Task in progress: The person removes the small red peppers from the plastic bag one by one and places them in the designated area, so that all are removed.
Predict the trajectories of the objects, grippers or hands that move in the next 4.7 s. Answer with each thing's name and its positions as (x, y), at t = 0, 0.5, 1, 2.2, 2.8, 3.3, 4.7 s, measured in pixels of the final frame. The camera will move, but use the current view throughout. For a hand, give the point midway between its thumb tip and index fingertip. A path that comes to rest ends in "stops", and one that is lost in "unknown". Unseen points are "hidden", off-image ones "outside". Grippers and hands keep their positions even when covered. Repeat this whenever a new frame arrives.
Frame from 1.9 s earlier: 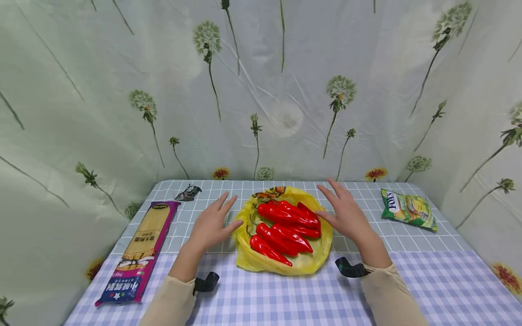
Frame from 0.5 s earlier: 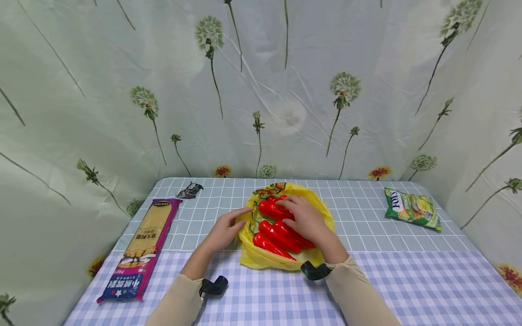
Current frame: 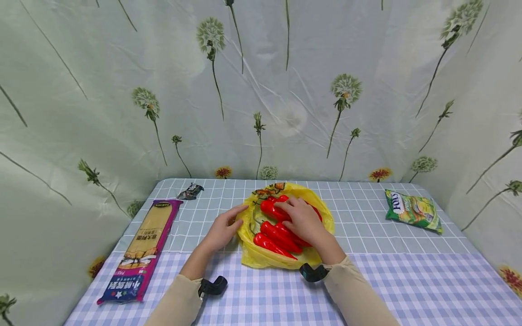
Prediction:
small red pepper: (276, 211) (279, 211) (294, 201) (335, 190) (343, 199) (339, 202) (338, 204)
right hand: (276, 217) (282, 215) (298, 202) (340, 194) (347, 201) (343, 206) (339, 193)

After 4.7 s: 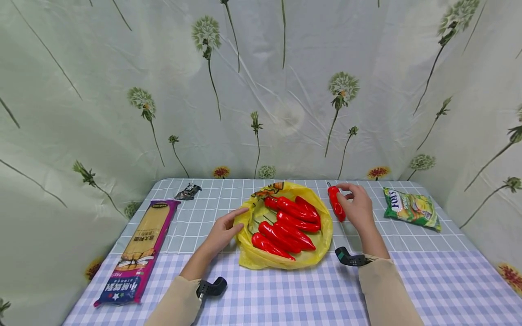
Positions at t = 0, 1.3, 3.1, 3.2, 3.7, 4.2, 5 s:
small red pepper: (296, 210) (293, 208) (291, 208) (291, 207) (301, 196) (314, 187) (335, 185)
right hand: (337, 191) (295, 208) (295, 212) (294, 211) (302, 199) (315, 191) (338, 187)

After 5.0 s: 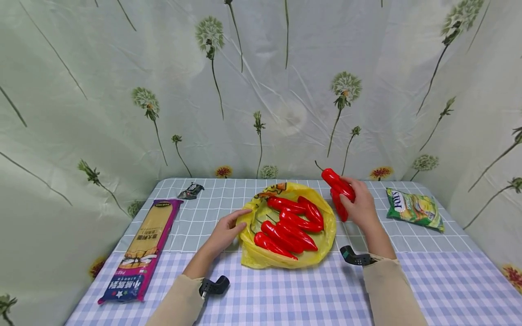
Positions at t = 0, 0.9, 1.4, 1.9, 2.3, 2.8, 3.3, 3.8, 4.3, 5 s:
small red pepper: (338, 185) (352, 193) (356, 199) (353, 200) (349, 201) stops
right hand: (341, 187) (354, 196) (358, 201) (356, 204) (352, 204) (349, 204) (349, 203) (342, 192) (323, 193) (302, 208)

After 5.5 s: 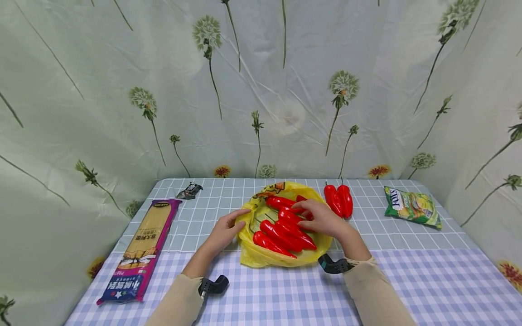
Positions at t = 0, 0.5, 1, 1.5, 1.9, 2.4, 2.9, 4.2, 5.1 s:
small red pepper: (291, 217) (291, 218) (292, 217) (291, 217) (291, 217) (290, 215) (294, 202) (317, 184) (338, 181)
right hand: (293, 219) (293, 222) (292, 223) (292, 224) (291, 223) (292, 218) (297, 205) (313, 191) (337, 185)

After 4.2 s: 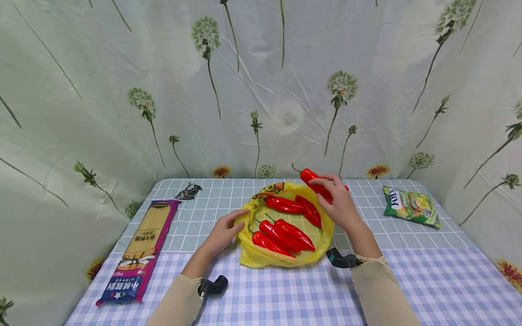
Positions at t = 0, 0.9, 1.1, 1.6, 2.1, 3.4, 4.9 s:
small red pepper: (316, 184) (337, 181) (341, 181) (347, 185) (356, 190) (357, 199) (351, 201)
right hand: (312, 191) (336, 185) (340, 184) (347, 188) (357, 192) (358, 202) (356, 195)

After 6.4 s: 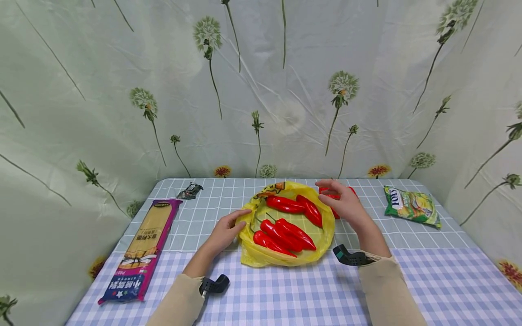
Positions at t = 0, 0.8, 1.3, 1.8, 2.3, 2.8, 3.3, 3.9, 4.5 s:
small red pepper: (296, 234) (296, 234) (296, 234) (294, 233) (294, 233) (295, 231) (297, 221) (300, 210) (303, 205)
right hand: (316, 192) (297, 218) (292, 228) (291, 232) (290, 233) (292, 230) (295, 221) (298, 211) (300, 204)

